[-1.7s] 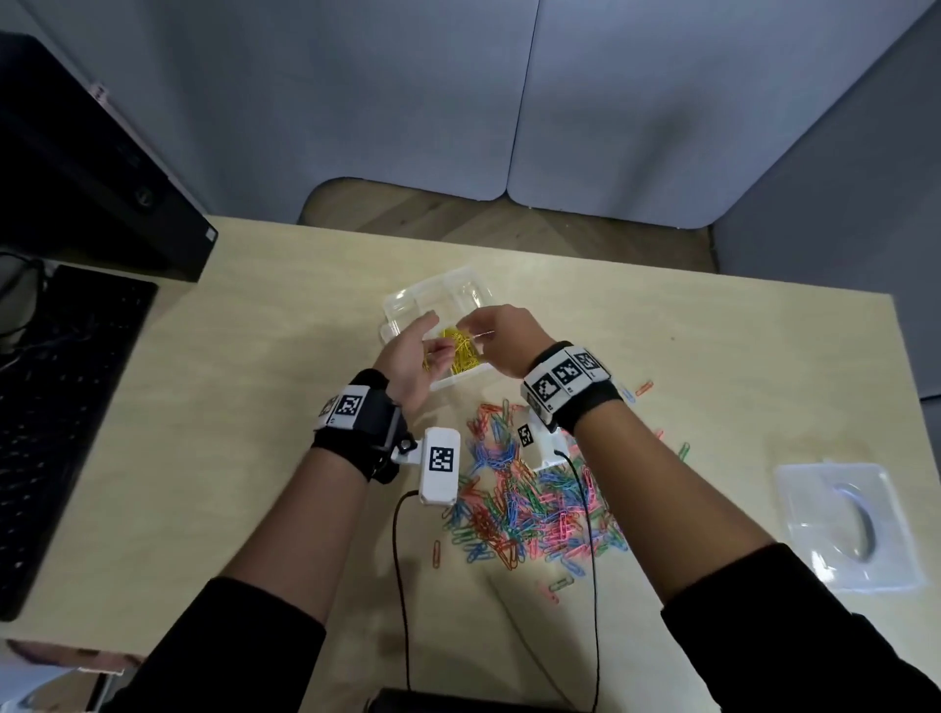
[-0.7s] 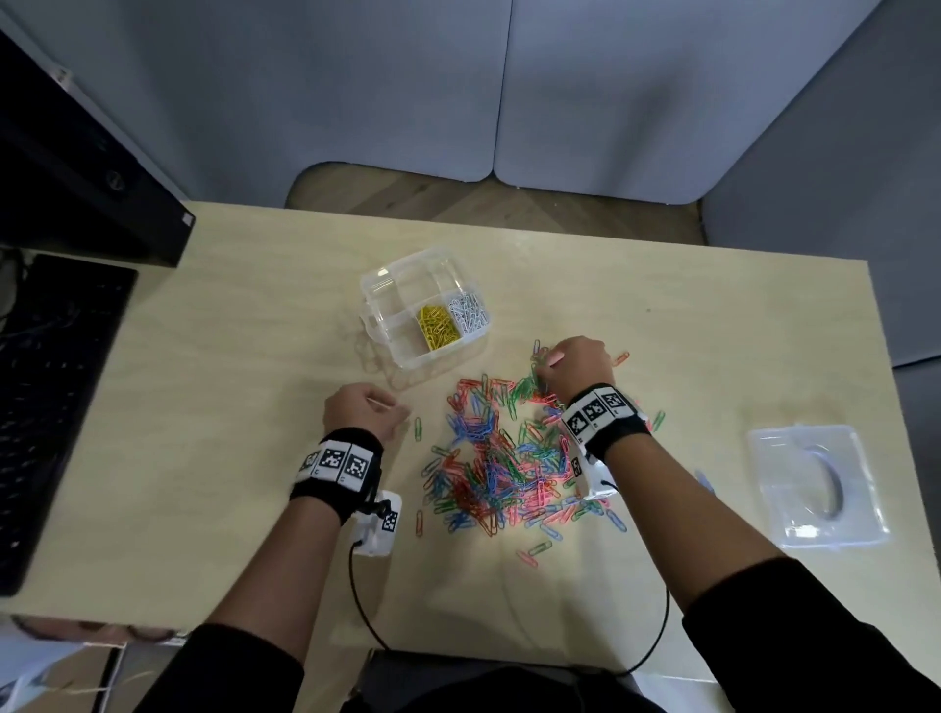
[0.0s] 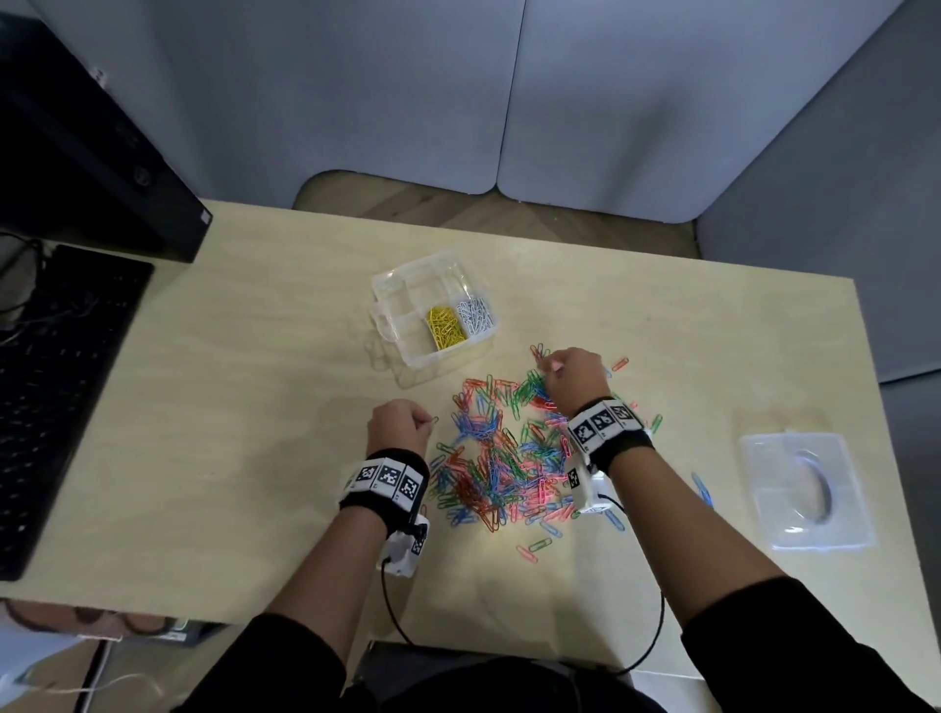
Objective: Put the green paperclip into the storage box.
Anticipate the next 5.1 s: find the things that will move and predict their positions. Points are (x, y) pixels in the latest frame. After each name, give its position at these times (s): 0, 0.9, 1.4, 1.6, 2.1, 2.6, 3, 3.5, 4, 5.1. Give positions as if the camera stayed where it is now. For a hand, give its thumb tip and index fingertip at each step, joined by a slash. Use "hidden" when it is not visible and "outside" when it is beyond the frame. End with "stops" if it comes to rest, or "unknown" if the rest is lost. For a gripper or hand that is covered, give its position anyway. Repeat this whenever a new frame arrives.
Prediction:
bunch of green paperclips: hidden hidden hidden hidden hidden (601, 399) (633, 412) hidden hidden (644, 418)
left hand: (430, 422)/(430, 423) (476, 378)/(484, 395) (540, 401)/(527, 392) (531, 401)/(518, 397) (521, 400)/(514, 402) (521, 385)/(541, 398) (554, 391)/(547, 399) (545, 393)/(539, 395) (521, 385)/(543, 390) (564, 389)/(574, 399)
right hand: (559, 372)/(540, 374) (563, 404)/(550, 401) (577, 385)/(577, 392) (552, 353)/(562, 359) (549, 373)/(558, 386) (590, 374)/(584, 379) (614, 372)/(613, 395) (603, 391)/(597, 396) (593, 396)/(598, 411) (640, 400)/(632, 387)

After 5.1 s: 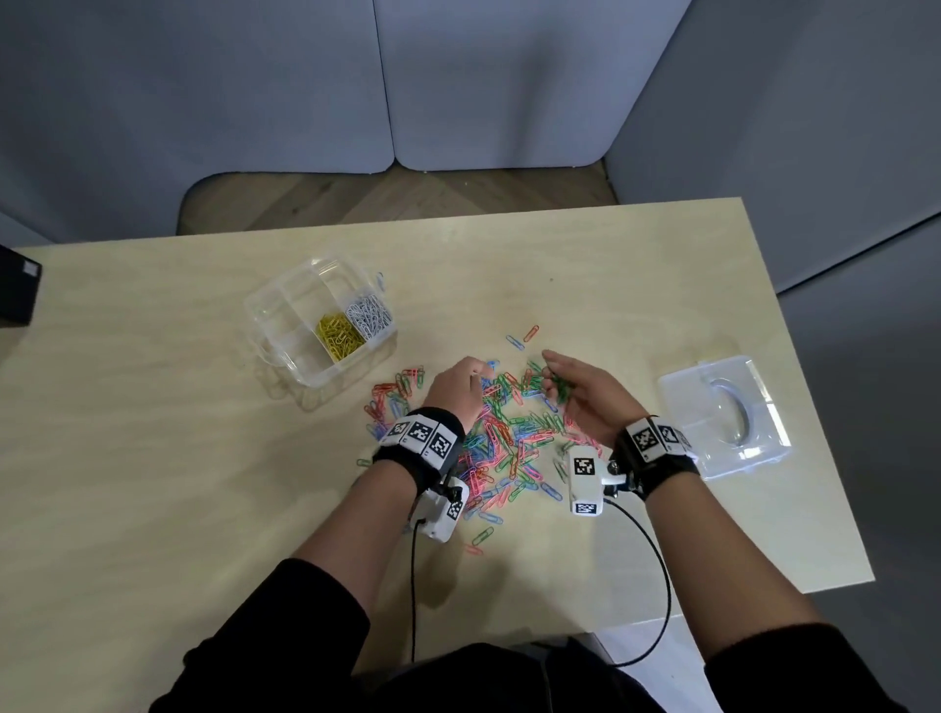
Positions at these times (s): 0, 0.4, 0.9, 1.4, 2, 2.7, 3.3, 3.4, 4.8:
bunch of green paperclips: (559, 385) (564, 379) (571, 371) (577, 364) (558, 373) (609, 418) (588, 411) (596, 384) (407, 338)
left hand: (474, 374)/(489, 381) (507, 403)/(491, 412) (482, 397)/(481, 403) (490, 378)/(506, 390) (495, 374)/(491, 381) (550, 421)/(552, 414) (527, 389)/(517, 406) (523, 390)/(511, 411) (305, 362)/(314, 353)
right hand: (551, 368)/(542, 357) (518, 420)/(526, 413) (548, 397)/(546, 397) (543, 368)/(546, 361) (536, 376)/(543, 378) (603, 389)/(601, 404) (577, 384)/(562, 390) (566, 382)/(563, 386) (384, 333)/(362, 330)

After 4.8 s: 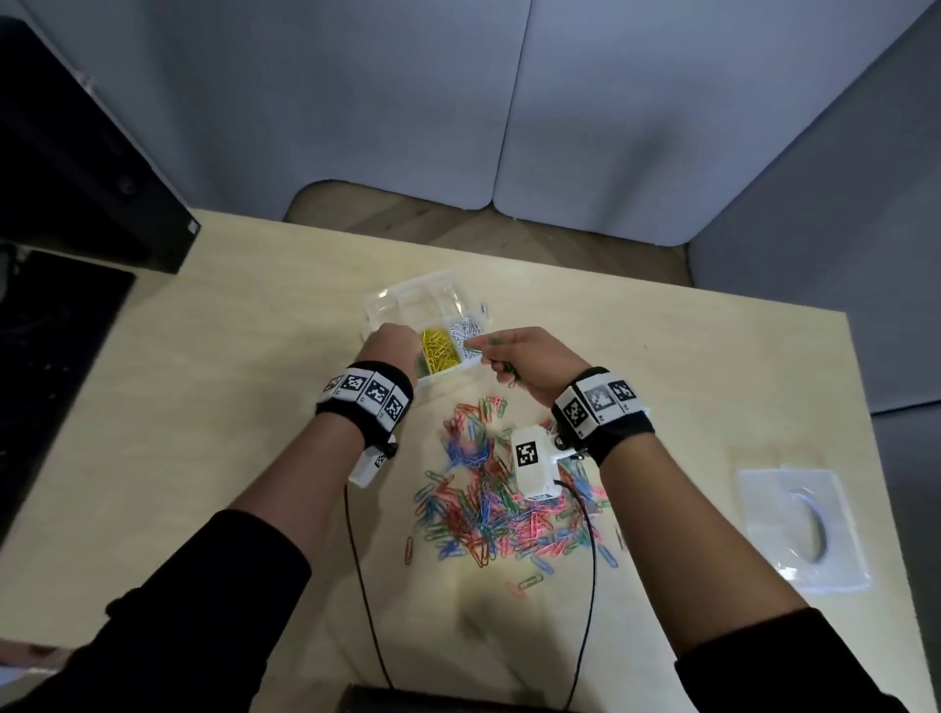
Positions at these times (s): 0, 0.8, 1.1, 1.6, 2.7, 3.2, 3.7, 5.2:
bunch of green paperclips: (509, 368) (432, 364) (406, 363) stops
left hand: (406, 366)/(414, 360) (345, 418)/(360, 398) (399, 440)/(423, 427) (473, 424)/(467, 418) (353, 432)/(372, 424) (422, 469)/(424, 468) (425, 462)/(421, 470) (478, 431)/(475, 432)
right hand: (492, 358)/(472, 350) (401, 350)/(398, 355) (471, 341)/(448, 341) (499, 405)/(505, 413) (511, 412)/(504, 403) (467, 405)/(481, 408) (496, 404)/(482, 403) (502, 434)/(502, 438)

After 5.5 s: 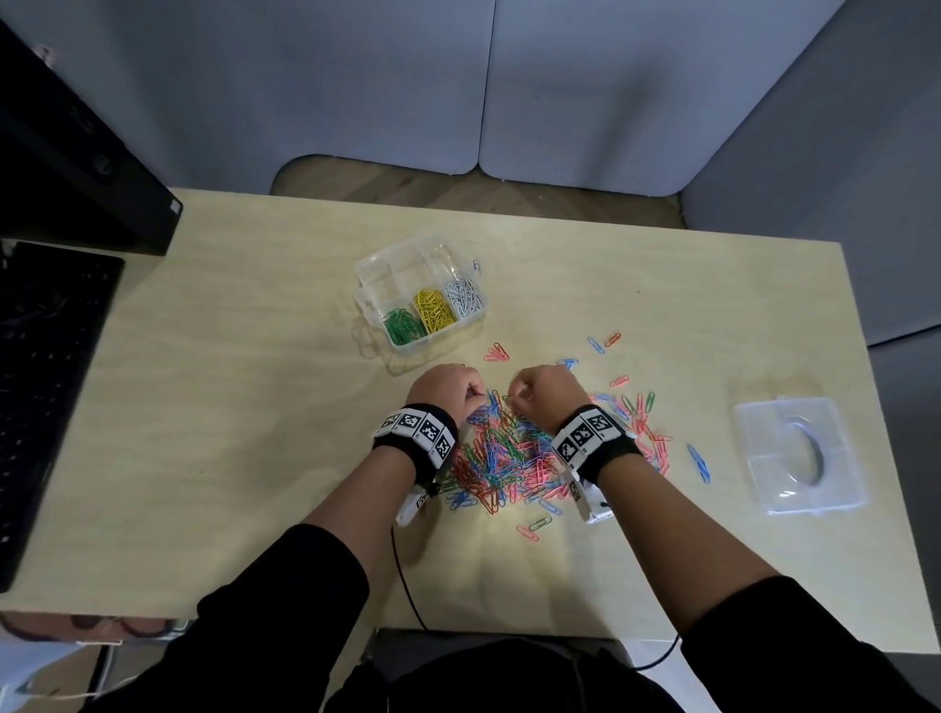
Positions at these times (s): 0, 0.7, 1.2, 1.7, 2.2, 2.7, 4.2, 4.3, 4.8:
left hand: (484, 394)/(480, 393) (466, 394)/(479, 387) (503, 398)/(493, 419) (476, 398)/(479, 403) (515, 407)/(512, 408) (485, 391)/(489, 393) (432, 462)/(434, 462) (434, 474)/(428, 468) (418, 453)/(415, 456)
right hand: (510, 400)/(511, 403) (544, 373)/(531, 372) (522, 403)/(525, 406) (536, 381)/(525, 373) (527, 388)/(534, 392) (549, 382)/(541, 386) (449, 481)/(458, 476) (444, 495)/(447, 483) (454, 470)/(456, 477)

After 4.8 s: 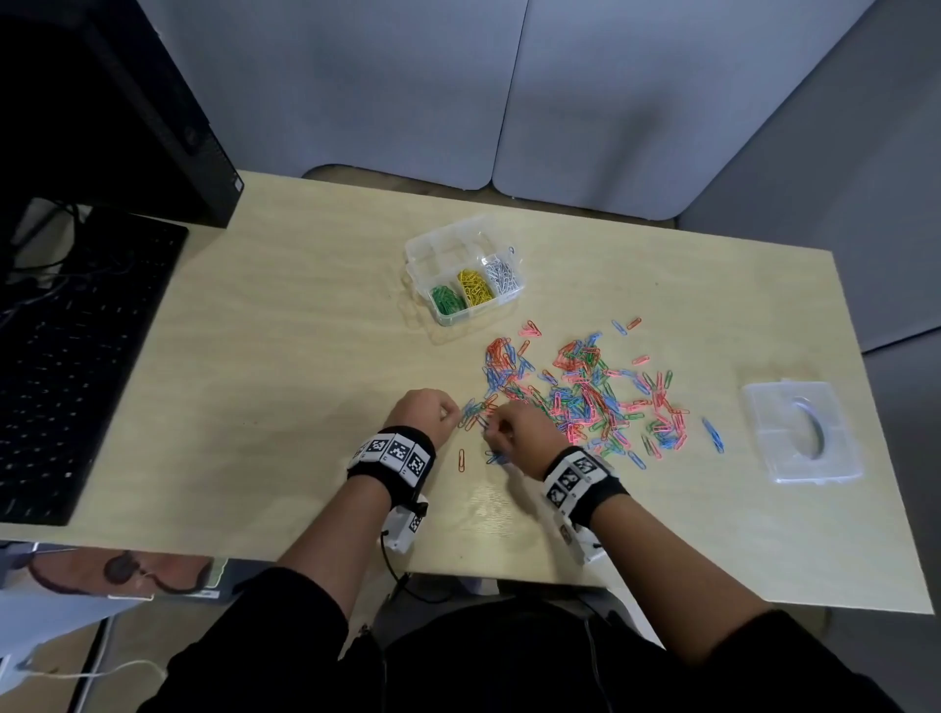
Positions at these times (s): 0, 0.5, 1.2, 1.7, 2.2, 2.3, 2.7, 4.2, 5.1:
bunch of green paperclips: hidden (515, 414) (485, 394) (549, 386) (546, 399) (561, 397) (577, 412) hidden (592, 426)
left hand: (461, 411)/(457, 415) (465, 420)/(453, 425) (451, 408)/(445, 417) (451, 401)/(452, 417) (481, 398)/(500, 409) (498, 408)/(503, 412) (506, 414)/(499, 415) (470, 411)/(497, 405) (516, 422)/(511, 428)
right hand: (493, 428)/(494, 435) (508, 385)/(489, 398) (467, 407)/(470, 404) (521, 398)/(528, 397) (520, 406)/(527, 415) (532, 402)/(540, 412) (554, 394)/(542, 395) (521, 422)/(520, 426) (574, 404)/(572, 419)

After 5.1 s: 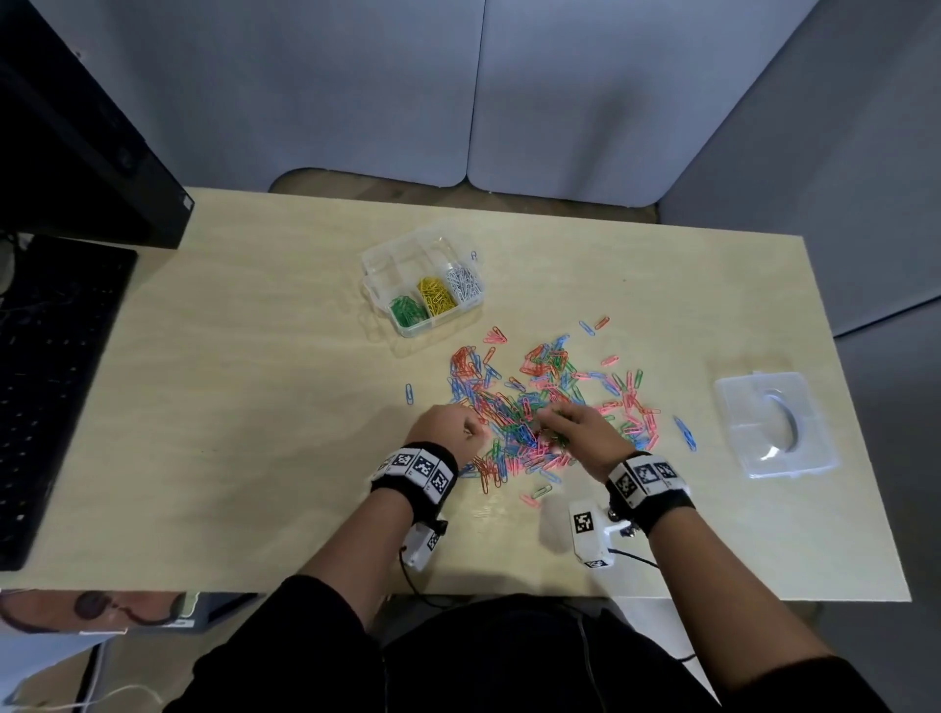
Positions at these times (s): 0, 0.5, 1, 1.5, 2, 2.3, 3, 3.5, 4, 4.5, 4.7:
bunch of green paperclips: (557, 435) (551, 424) (545, 413) (558, 409) (530, 400) (552, 397) (578, 386) hidden hidden hidden (410, 306)
left hand: (481, 434)/(477, 440) (500, 447)/(484, 450) (491, 426)/(482, 435) (506, 421)/(499, 425) (477, 403)/(497, 410) (470, 396)/(466, 416) (480, 423)/(472, 433) (443, 373)/(438, 386) (406, 310)/(399, 305) (389, 301)/(405, 267) (348, 304)/(369, 271)
right hand: (539, 413)/(537, 428) (526, 409)/(550, 427) (521, 416)/(529, 422) (543, 388)/(545, 402) (508, 410)/(517, 400) (524, 399)/(534, 407) (549, 393)/(551, 398) (516, 321)/(528, 349) (452, 281)/(473, 306) (437, 269)/(430, 272) (409, 283)/(404, 280)

